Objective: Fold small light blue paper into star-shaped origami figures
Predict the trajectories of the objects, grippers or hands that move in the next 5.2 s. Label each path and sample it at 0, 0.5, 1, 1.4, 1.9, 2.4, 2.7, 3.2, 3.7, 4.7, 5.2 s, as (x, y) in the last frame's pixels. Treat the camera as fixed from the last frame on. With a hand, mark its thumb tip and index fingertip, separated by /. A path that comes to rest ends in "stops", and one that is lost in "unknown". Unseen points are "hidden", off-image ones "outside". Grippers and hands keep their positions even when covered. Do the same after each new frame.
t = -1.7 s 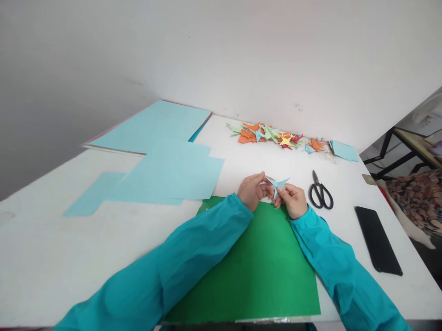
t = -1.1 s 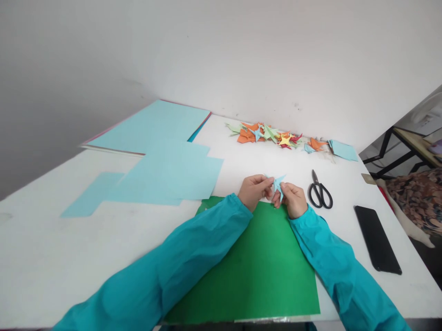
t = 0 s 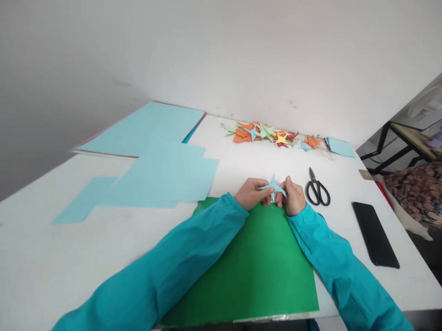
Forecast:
left hand: (278, 191)/(275, 195) (278, 193)/(274, 198) (279, 195)/(276, 200) (279, 195)/(275, 201) (279, 196)/(277, 201) (278, 194)/(277, 199) (278, 191)/(273, 198) (271, 180)/(270, 190) (261, 171)/(263, 176) (273, 187)/(268, 184) (273, 195)/(270, 192)
right hand: (286, 178)/(277, 196) (275, 184)/(277, 199) (273, 186)/(279, 201) (278, 182)/(279, 200) (275, 185)/(279, 203) (280, 181)/(280, 200) (278, 183)/(280, 198) (280, 181)/(278, 194) (282, 179)/(277, 190) (281, 188)/(282, 184) (273, 193)/(275, 194)

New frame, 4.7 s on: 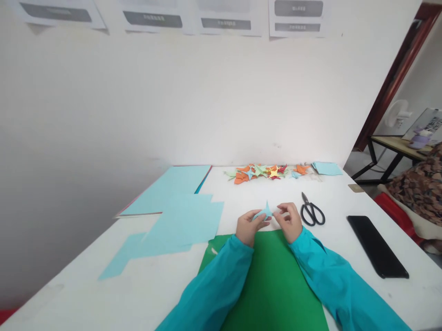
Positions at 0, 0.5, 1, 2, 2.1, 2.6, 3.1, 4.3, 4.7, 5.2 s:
small light blue origami star: (267, 211) (269, 217) (268, 216) (271, 218) (271, 219) (270, 220) stops
left hand: (268, 215)/(265, 213) (269, 221)/(267, 220) (269, 221)/(267, 220) (271, 221)/(270, 220) (271, 221)/(270, 220) (269, 220)/(271, 217) (267, 218)/(269, 218) (271, 227)/(272, 223) stops
right hand: (274, 214)/(276, 211) (269, 220)/(272, 221) (268, 221)/(272, 219) (271, 221)/(275, 219) (271, 220)/(276, 219) (273, 219)/(277, 218) (273, 220)/(275, 219) (271, 225)/(269, 225) (272, 225)/(268, 225) (270, 225)/(269, 221)

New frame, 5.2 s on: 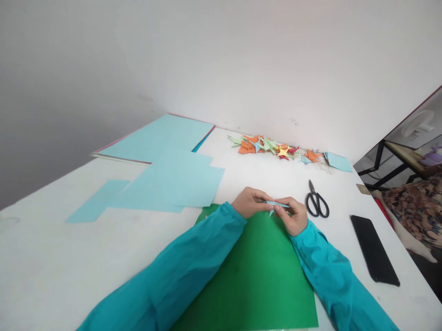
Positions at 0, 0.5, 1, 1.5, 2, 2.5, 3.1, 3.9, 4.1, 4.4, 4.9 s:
left hand: (276, 209)/(275, 203) (274, 209)/(270, 204) (275, 206)/(272, 203) (277, 207)/(274, 211) (277, 202)/(274, 207) (278, 202)/(275, 212) (277, 199)/(274, 210) (278, 201)/(274, 210) (278, 200)/(274, 211) (278, 202)/(275, 211) (279, 206)/(276, 212)
right hand: (275, 208)/(274, 203) (274, 206)/(274, 204) (276, 204)/(276, 204) (275, 205)/(276, 205) (282, 202)/(280, 201) (274, 206)/(273, 203) (277, 202)/(277, 203) stops

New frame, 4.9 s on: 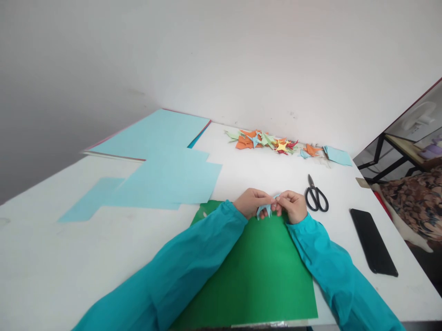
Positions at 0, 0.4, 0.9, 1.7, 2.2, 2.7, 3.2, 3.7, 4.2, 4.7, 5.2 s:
right hand: (275, 197)/(277, 202) (275, 197)/(277, 203) (276, 196)/(278, 201) (276, 197)/(278, 201) (276, 196)/(277, 200) (280, 194)/(278, 201) (277, 195)/(276, 202) (277, 196)/(277, 203) (282, 192)/(278, 202) (284, 191)/(283, 200) (274, 200)/(277, 203)

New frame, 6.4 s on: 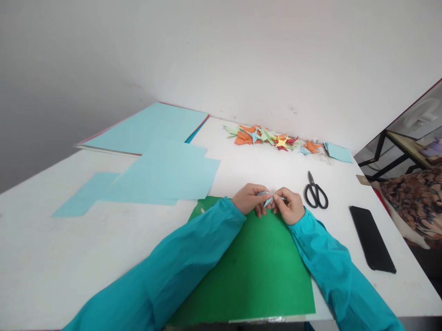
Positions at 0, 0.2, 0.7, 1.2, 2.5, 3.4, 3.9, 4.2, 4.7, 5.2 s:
left hand: (277, 196)/(271, 203) (277, 196)/(272, 202) (273, 191)/(269, 198) (272, 189)/(268, 194) (274, 194)/(274, 198) (275, 195)/(268, 205) (276, 193)/(268, 206) (276, 197)/(273, 206) (275, 200)/(271, 202) (275, 195)/(271, 198)
right hand: (273, 196)/(273, 202) (275, 194)/(274, 201) (275, 193)/(275, 196) (280, 191)/(276, 195) (273, 195)/(270, 193) (271, 197)/(272, 200) (271, 195)/(275, 201) (275, 194)/(278, 198) (271, 194)/(277, 198) (280, 187)/(279, 198)

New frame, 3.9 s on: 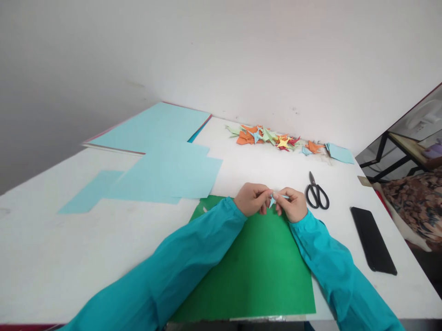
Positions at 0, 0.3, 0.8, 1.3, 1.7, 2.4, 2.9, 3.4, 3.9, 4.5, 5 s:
small light blue origami star: (272, 198) (275, 199) (271, 195) (273, 192) (273, 190) (267, 182) (267, 183) (267, 185) (267, 186) stops
left hand: (277, 193)/(270, 206) (277, 196)/(274, 206) (277, 200)/(272, 202) (276, 195)/(272, 198) (276, 195)/(277, 185) (271, 188)/(268, 182) (272, 188)/(266, 182) (273, 190)/(267, 183) stops
right hand: (273, 195)/(276, 201) (276, 194)/(279, 198) (273, 194)/(278, 198) (281, 187)/(280, 198) (275, 192)/(276, 200) (282, 190)/(281, 186) (280, 192)/(277, 183) (279, 190)/(277, 191) (277, 191)/(276, 189) (276, 192)/(275, 193) (276, 192)/(276, 194)

